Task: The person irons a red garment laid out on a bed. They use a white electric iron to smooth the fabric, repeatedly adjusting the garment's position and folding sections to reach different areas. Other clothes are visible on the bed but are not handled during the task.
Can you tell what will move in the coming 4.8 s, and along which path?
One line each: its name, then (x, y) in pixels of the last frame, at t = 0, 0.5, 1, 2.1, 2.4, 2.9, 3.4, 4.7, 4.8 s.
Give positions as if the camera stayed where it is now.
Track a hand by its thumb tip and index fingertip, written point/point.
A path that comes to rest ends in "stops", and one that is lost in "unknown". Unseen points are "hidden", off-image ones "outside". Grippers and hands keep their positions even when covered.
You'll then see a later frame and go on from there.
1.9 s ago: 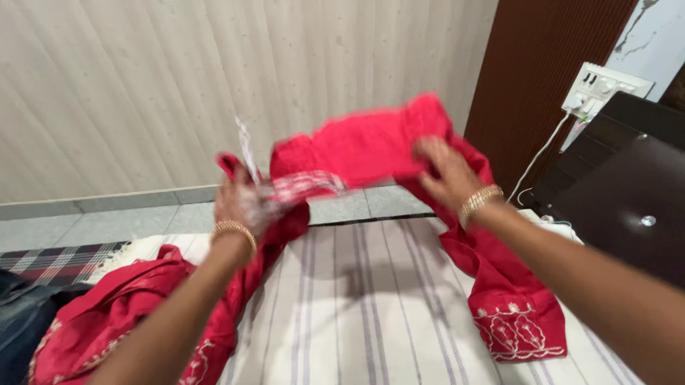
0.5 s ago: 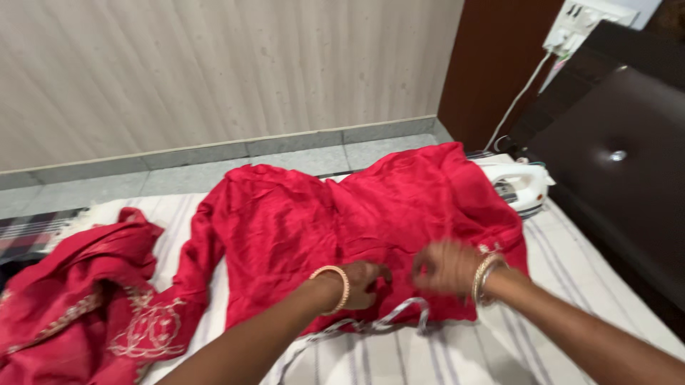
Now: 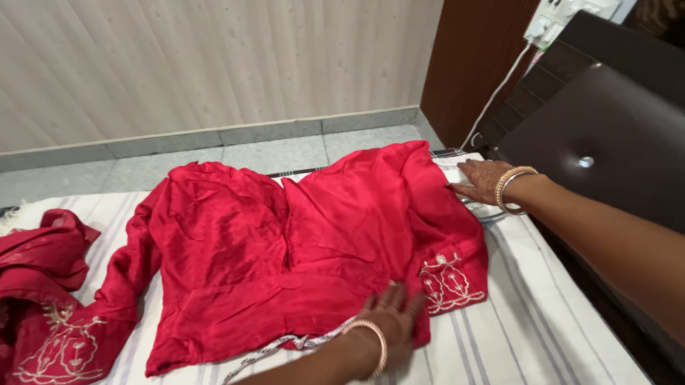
white electric iron: (478, 192) (494, 212) (576, 225) (241, 326) (235, 325) (215, 326) (165, 342) (127, 326) (136, 339)
left hand: (400, 350)/(414, 287) (352, 322)/(348, 284) (325, 324)/(341, 298) (191, 293)/(168, 294) (181, 284)/(157, 286) (175, 294)/(172, 285) (174, 363)/(172, 339) (69, 345)/(82, 340) (64, 319)/(79, 319)
right hand: (450, 189)/(463, 168) (451, 193)/(475, 195) (529, 194)/(579, 190) (282, 307)/(319, 277) (283, 306)/(318, 274) (266, 306)/(299, 275) (225, 303)/(266, 273) (158, 316)/(201, 266) (178, 328)/(211, 279)

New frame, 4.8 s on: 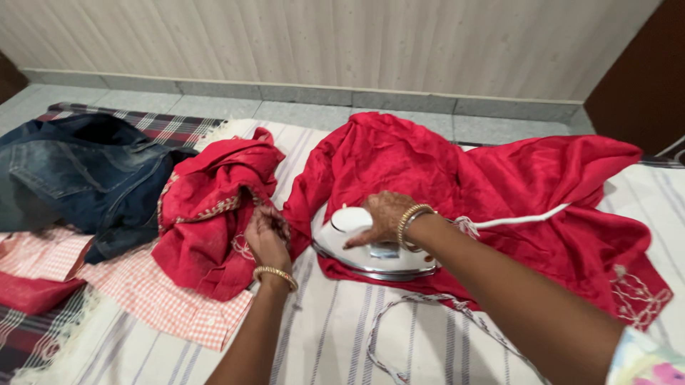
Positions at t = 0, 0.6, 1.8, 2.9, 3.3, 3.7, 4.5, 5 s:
white electric iron: (375, 244) (549, 284) (431, 248) outside outside outside (488, 264) (487, 248)
left hand: (263, 213)/(274, 216) (387, 250)/(386, 219) (320, 258)/(318, 217) (439, 283)/(452, 268) (515, 316)/(536, 268) (492, 310)/(505, 280) (490, 228)/(484, 242) (483, 225)/(446, 223)
right hand: (350, 249)/(373, 217) (518, 272)/(549, 258) (410, 252)/(432, 224) (637, 353)/(656, 328) outside outside (521, 198)/(515, 200) (508, 204)/(502, 179)

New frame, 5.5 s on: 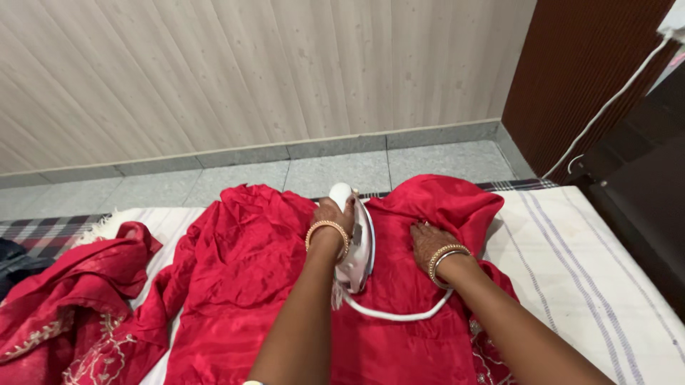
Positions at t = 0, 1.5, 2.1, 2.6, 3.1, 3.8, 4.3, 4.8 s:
red blouse with embroidered cuffs: (310, 276) (310, 276) (310, 276) (310, 276) (310, 276) (326, 278) (345, 269) (368, 295)
white electric iron: (351, 241) (349, 306) outside outside (595, 343) stops
left hand: (352, 198)/(330, 208) (353, 252)/(323, 265) outside/(407, 364) (587, 380)/(520, 336) (418, 315)/(411, 314) (238, 276)/(267, 244) (254, 307)/(274, 269) (272, 345)/(286, 297)
right hand: (416, 243)/(414, 226) (445, 251)/(463, 220) (508, 258)/(516, 235) (517, 220)/(520, 212) (437, 230)/(437, 222) (416, 296)/(398, 297) (421, 355)/(424, 322) (519, 235)/(515, 238)

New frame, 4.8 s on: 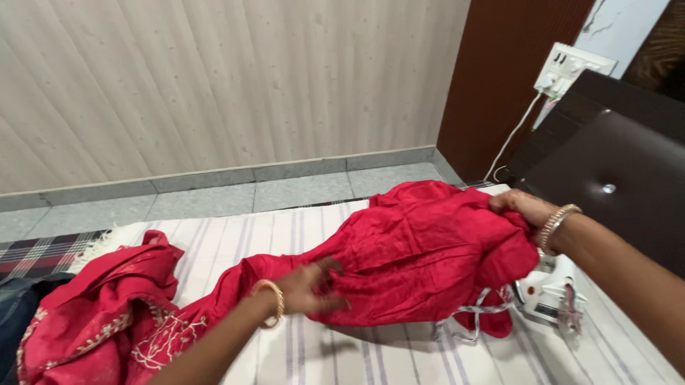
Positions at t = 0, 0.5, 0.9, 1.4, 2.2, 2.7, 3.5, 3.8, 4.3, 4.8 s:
red blouse with embroidered cuffs: (412, 257) (410, 251) (375, 264) (330, 238) (339, 231) (375, 269) (419, 275) (404, 284) stops
left hand: (345, 304)/(341, 273) (364, 256)/(355, 259) (250, 348)/(248, 350) (316, 327)/(312, 313) (290, 294)/(315, 281) (319, 307)/(329, 270) (277, 307)/(287, 274) (264, 285)/(266, 291) (275, 315)/(273, 304) (244, 304)/(241, 296)
right hand: (497, 211)/(495, 213) (450, 273)/(477, 221) (432, 250)/(460, 235) (354, 218)/(369, 191) (439, 205)/(434, 199) (428, 302)/(408, 275) (396, 291)/(379, 256) (421, 254)/(421, 247) (433, 209)/(436, 217) (434, 230)/(436, 220)

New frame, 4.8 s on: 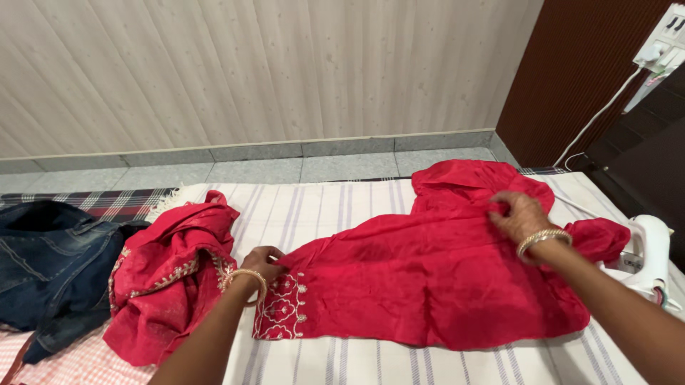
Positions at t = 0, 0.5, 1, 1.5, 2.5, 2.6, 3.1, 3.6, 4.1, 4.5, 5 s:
red blouse with embroidered cuffs: (455, 267) (462, 255) (472, 258) (466, 259) (478, 250) (472, 259) (473, 261) (469, 264) (479, 281) (472, 263) (476, 266)
left hand: (285, 268)/(282, 261) (385, 263)/(405, 242) (424, 295)/(429, 287) (430, 291)/(426, 266) (475, 298)/(475, 292) (491, 368)/(492, 352) (450, 239)/(432, 266) (423, 195)/(427, 206) (465, 213)/(479, 207) (377, 269)/(383, 256) (363, 248)/(367, 239)
right hand: (489, 213)/(492, 202) (490, 332)/(471, 314) (490, 313)/(495, 270) (495, 301)/(511, 284) (488, 275)/(472, 293) (476, 262)/(451, 271) (510, 259)/(478, 248) (539, 260)/(585, 262) (475, 239)/(471, 221) (530, 163)/(519, 155) (558, 209)/(548, 200)

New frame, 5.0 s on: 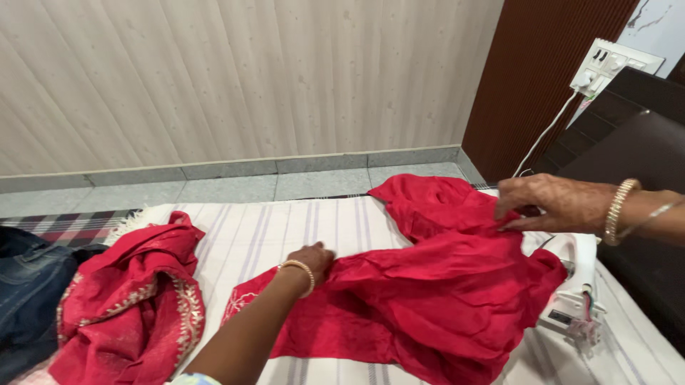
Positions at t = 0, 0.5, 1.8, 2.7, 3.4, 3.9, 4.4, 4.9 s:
red blouse with embroidered cuffs: (433, 283) (448, 254) (450, 247) (412, 256) (415, 267) stops
left hand: (328, 269)/(333, 260) (270, 251)/(269, 247) (272, 247)/(271, 258) (228, 347)/(234, 323) (373, 346)/(379, 329) (398, 349)/(428, 337) (410, 304)/(422, 287) (448, 377)/(449, 328)
right hand: (501, 228)/(493, 219) (550, 148)/(545, 146) (522, 134)/(528, 138) (485, 310)/(476, 305) (497, 335)/(469, 319) (441, 379)/(422, 351) (449, 354)/(434, 317) (497, 294)/(490, 274)

